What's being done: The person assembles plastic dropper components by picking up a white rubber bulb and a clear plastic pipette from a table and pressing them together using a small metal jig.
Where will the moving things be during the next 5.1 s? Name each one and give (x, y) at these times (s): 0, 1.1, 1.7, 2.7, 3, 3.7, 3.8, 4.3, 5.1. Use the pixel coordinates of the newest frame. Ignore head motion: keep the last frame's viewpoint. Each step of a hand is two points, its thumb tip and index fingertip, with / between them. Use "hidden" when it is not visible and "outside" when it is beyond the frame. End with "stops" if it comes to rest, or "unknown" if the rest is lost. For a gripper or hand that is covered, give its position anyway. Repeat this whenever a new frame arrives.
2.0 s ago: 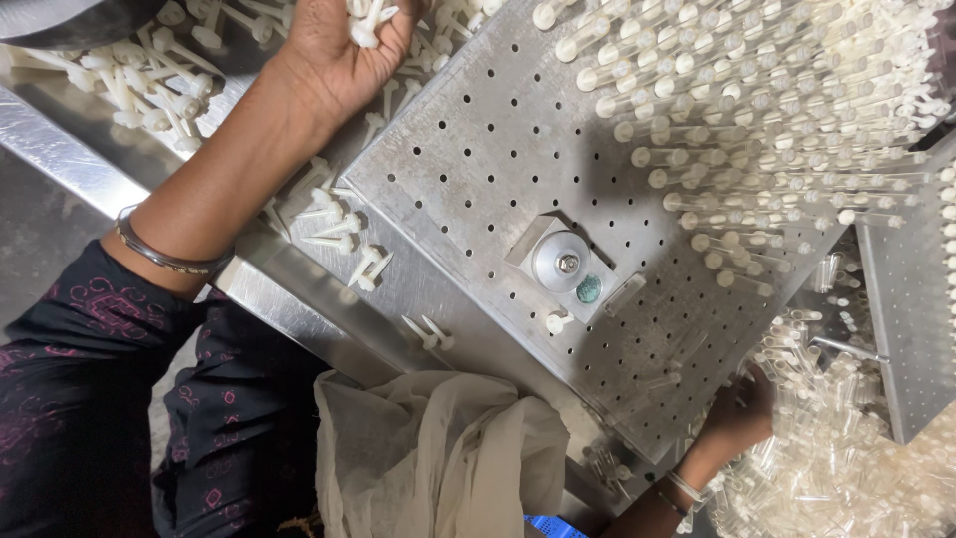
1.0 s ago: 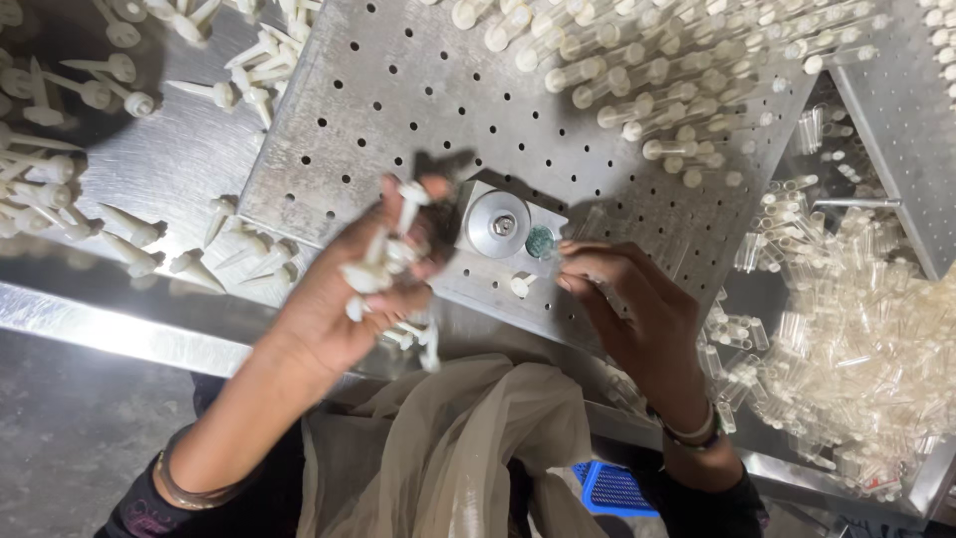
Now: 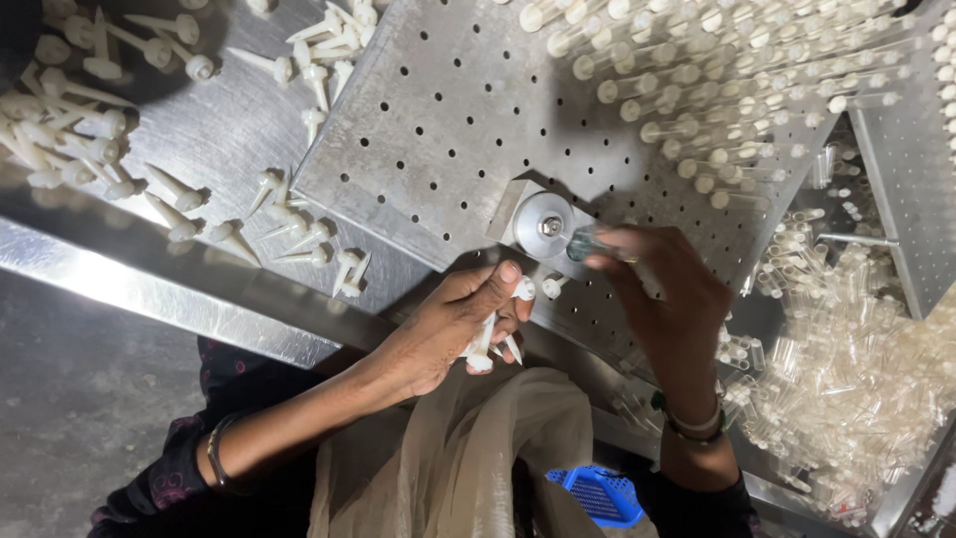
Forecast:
handful of white plastic dropper tips: (494, 326) (386, 246) (443, 274) (515, 304) (508, 302) (504, 282) (508, 289) (516, 301) (519, 305)
clear plastic tube: (600, 248) outside hidden hidden hidden hidden hidden hidden hidden
clear plastic tube: hidden hidden hidden hidden hidden (759, 298) (672, 288) (597, 247) (603, 297)
left hand: (508, 266)/(525, 318) (375, 169)/(410, 174) (442, 214)/(491, 208) (545, 265)/(557, 298) (533, 253)/(553, 288) (542, 282)/(552, 272) (547, 296)/(557, 283) (521, 313)/(547, 286) (530, 315)/(557, 287)
right hand: (593, 258)/(607, 242) outside (495, 315)/(461, 282) (770, 287)/(781, 276) (785, 293)/(797, 272) (789, 299)/(788, 294) (696, 300)/(706, 284) (604, 265)/(618, 241) (599, 285)/(611, 273)

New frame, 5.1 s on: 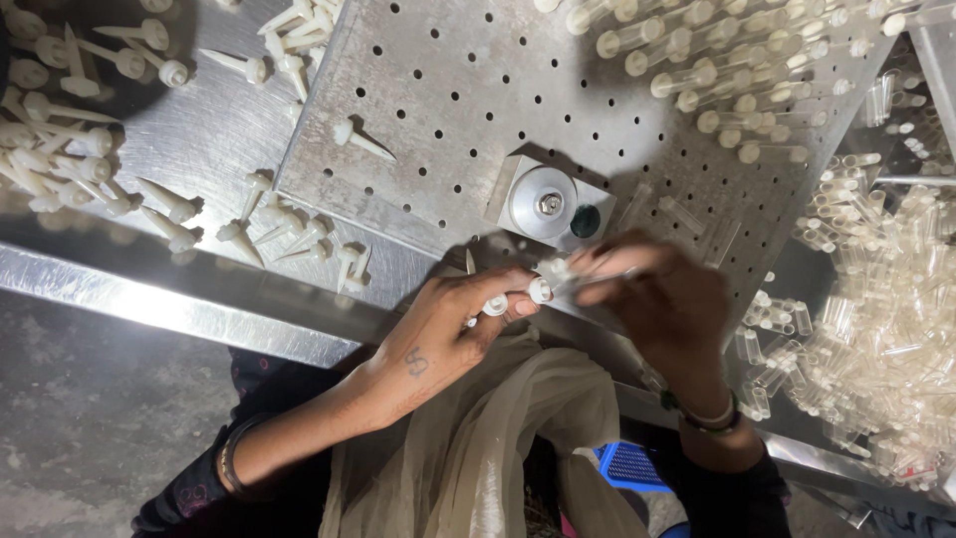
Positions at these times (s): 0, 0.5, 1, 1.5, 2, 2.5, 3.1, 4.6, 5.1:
handful of white plastic dropper tips: (500, 300) (486, 310) (441, 285) (413, 286) hidden hidden outside (511, 272) (517, 279)
clear plastic tube: (595, 279) (543, 290) (596, 124) outside stops
clear plastic tube: hidden hidden hidden hidden hidden hidden (881, 263) (645, 201) (586, 274)
left hand: (513, 310)/(539, 278) (482, 326)/(508, 282) (480, 260)/(505, 264) (429, 248)/(446, 224) outside unknown
right hand: (580, 271)/(589, 258) (565, 280)/(564, 281) (604, 110)/(592, 97) (504, 18)/outside (612, 197)/(583, 179) (594, 219)/(562, 182) (858, 260)/(867, 242) (609, 238)/(628, 208) (588, 279)/(575, 267)

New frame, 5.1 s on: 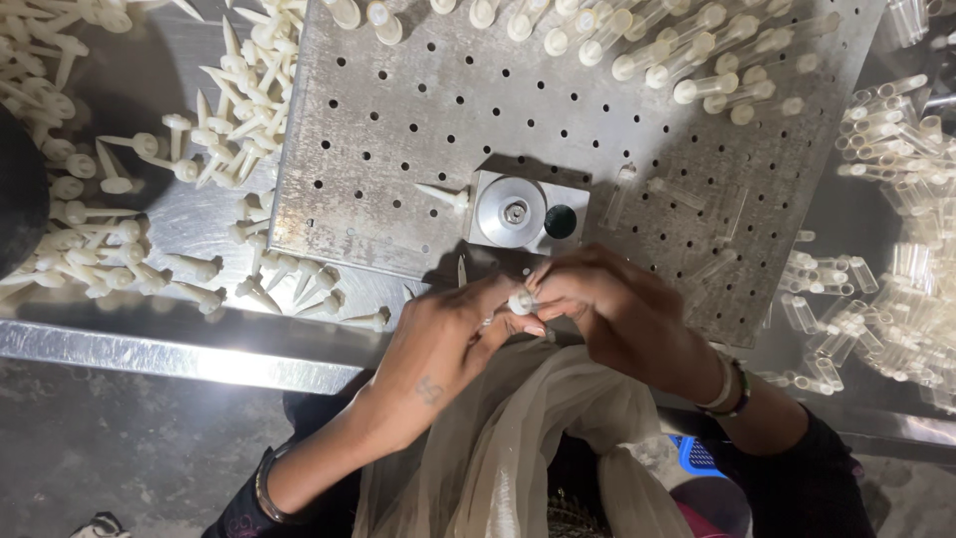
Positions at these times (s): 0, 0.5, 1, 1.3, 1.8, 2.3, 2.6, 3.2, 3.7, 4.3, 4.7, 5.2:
handful of white plastic dropper tips: (500, 306) (463, 377) (487, 383) (492, 362) (502, 367) (498, 359) (496, 362) (484, 329) (473, 337) (493, 361) (481, 346) (491, 331)
clear plastic tube: (544, 297) (550, 116) (442, 48) (432, 51) stops
clear plastic tube: hidden hidden hidden hidden (848, 170) (794, 213) (580, 233) (553, 309) (560, 267) (510, 154) (470, 63) (470, 63)
clear plastic tube: hidden hidden hidden hidden hidden hidden hidden hidden hidden hidden (818, 225) (789, 197)
left hand: (510, 321)/(525, 277) (482, 303)/(499, 319) (505, 329)/(523, 326) (491, 313)/(523, 322) (518, 331)/(550, 341) (511, 318)/(548, 321) (511, 323)/(537, 321) (516, 333)/(523, 324) (509, 328)/(522, 305) (511, 335)/(521, 315) (482, 301)/(518, 305) (526, 332)/(539, 329)
right hand: (568, 295)/(547, 287) (561, 100)/(540, 83) (495, 65)/(433, 20) (786, 70)/(768, 67) (858, 192)/(857, 168) (814, 198)/(814, 188) (587, 261)/(589, 241) (576, 305)/(565, 303) (572, 264)/(565, 255) (531, 103)/(500, 80) (818, 223)/(818, 207) (800, 207)/(814, 189)

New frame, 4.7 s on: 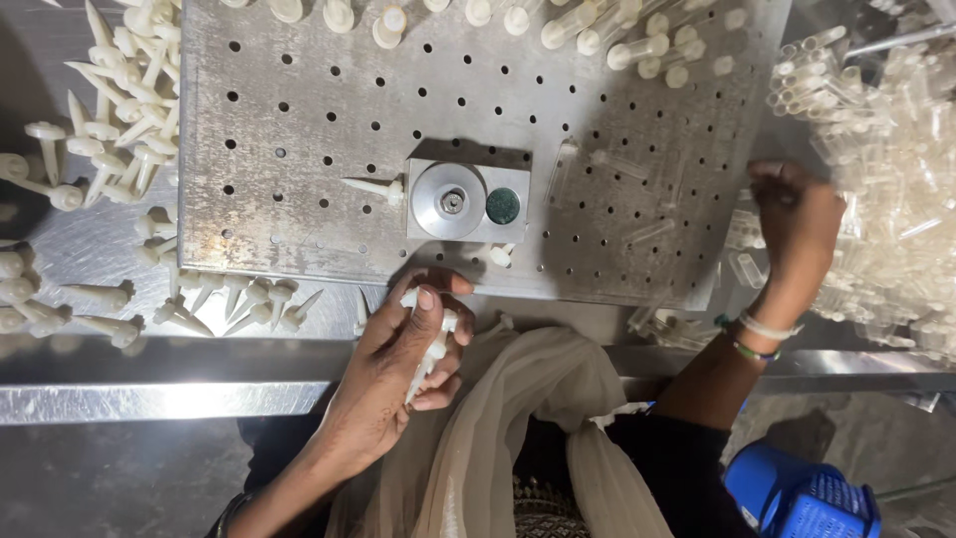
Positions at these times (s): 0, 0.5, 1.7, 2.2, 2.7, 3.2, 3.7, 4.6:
handful of white plastic dropper tips: (430, 341) (442, 322) hidden (322, 281) (220, 210) (112, 135) (169, 239) (445, 304)
clear plastic tube: (765, 182) (736, 158) (473, 315) (470, 39) (434, 33) stops
clear plastic tube: hidden hidden hidden hidden hidden (738, 233) (597, 206) (509, 275)
left hand: (426, 293)/(468, 292) (478, 321)/(493, 315) (435, 337)/(438, 283) (356, 274)/(346, 257) (90, 160)/(28, 114) (162, 153)/(126, 115) (121, 201)/(148, 164) (463, 326)/(472, 306)
right hand: (765, 180)/(764, 164) (747, 166)/(760, 147) (487, 297)/(480, 286) (471, 37)/(464, 38) (736, 187)/(771, 143) (725, 256)/(727, 238) (631, 199)/(653, 173) (515, 271)/(520, 246)

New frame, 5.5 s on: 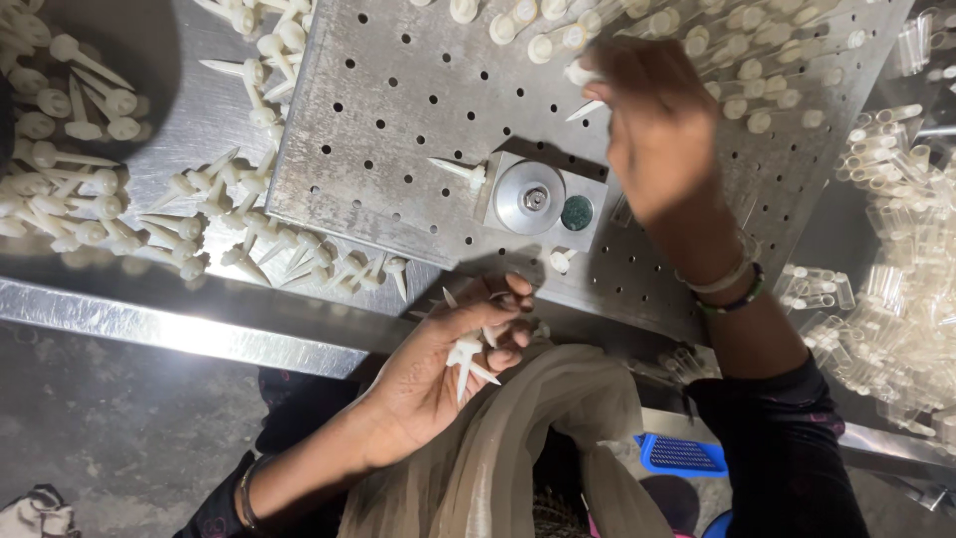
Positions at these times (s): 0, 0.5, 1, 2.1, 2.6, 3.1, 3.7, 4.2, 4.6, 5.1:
handful of white plastic dropper tips: (469, 350) (477, 350) (170, 35) (178, 111) (445, 315) (489, 328) (478, 336) (481, 340) (496, 359) (474, 342)
clear plastic tube: (605, 75) (590, 55) stops
clear plastic tube: hidden hidden hidden (598, 197) (638, 244) (565, 289) (695, 115) (622, 78) stops
clear plastic tube: hidden hidden hidden hidden hidden hidden hidden hidden (812, 229) (906, 218)
white plastic dropper tip: (587, 109) (617, 158) (548, 142) stops
left hand: (501, 310)/(519, 294) (509, 314)/(533, 306) (225, 9)/(197, 3) (110, 34)/(148, 24) (459, 254)/(476, 261) (521, 296)/(527, 298) (512, 301)/(529, 268) (499, 297)/(521, 276) (512, 284)/(555, 312) (490, 273)/(527, 258)
right hand: (628, 81)/(600, 55) (654, 156)/(654, 133) (816, 188)/(821, 166) (599, 236)/(601, 208) (609, 251)/(628, 224) (588, 284)/(582, 288) (709, 116)/(694, 89) (884, 159)/(870, 155) (795, 237)/(792, 219) (859, 211)/(864, 209)

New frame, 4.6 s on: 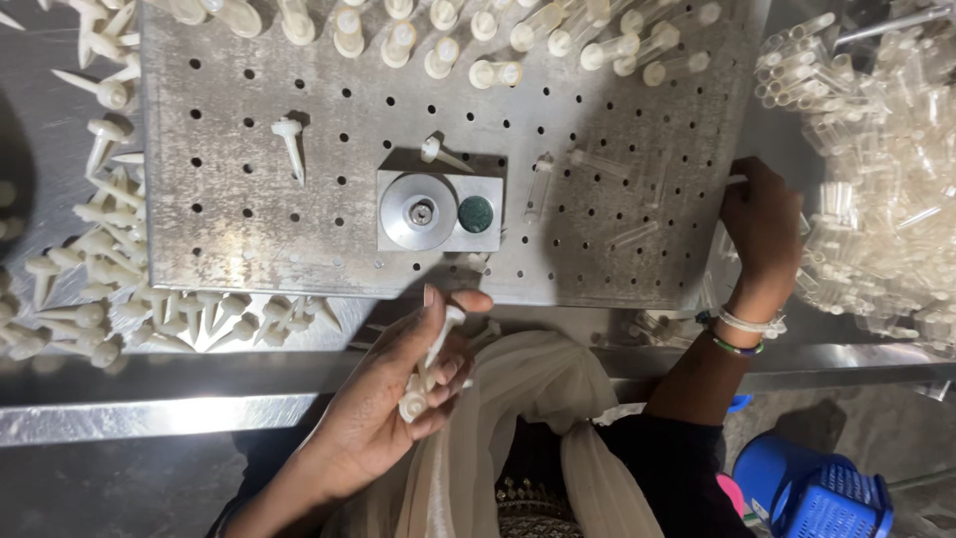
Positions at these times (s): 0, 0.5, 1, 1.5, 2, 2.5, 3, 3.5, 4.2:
handful of white plastic dropper tips: (427, 374) (402, 361) (432, 320) (451, 320) (436, 357) (426, 377) (445, 359) (443, 345) (432, 363)
clear plastic tube: (738, 181) (796, 163) (415, 246) (437, 311) (535, 152) (506, 77) stops
clear plastic tube: hidden hidden hidden hidden hidden hidden (740, 181) (507, 207) (487, 300)
left hand: (427, 296)/(484, 314) (401, 290)/(446, 265) (455, 320)/(455, 302) (425, 352)/(465, 292) (452, 306)/(487, 313) (447, 324)/(470, 306) (443, 298)/(481, 302) (473, 322)/(479, 299) (463, 313)/(472, 309)
right hand: (732, 189)/(727, 171) (772, 156)/(775, 155) (473, 243)/(468, 221) (494, 293)/(489, 291) (580, 147)/(571, 150) (692, 101)/(682, 74) (743, 192)/(744, 170) (520, 236)/(517, 221) (509, 297)/(491, 295)

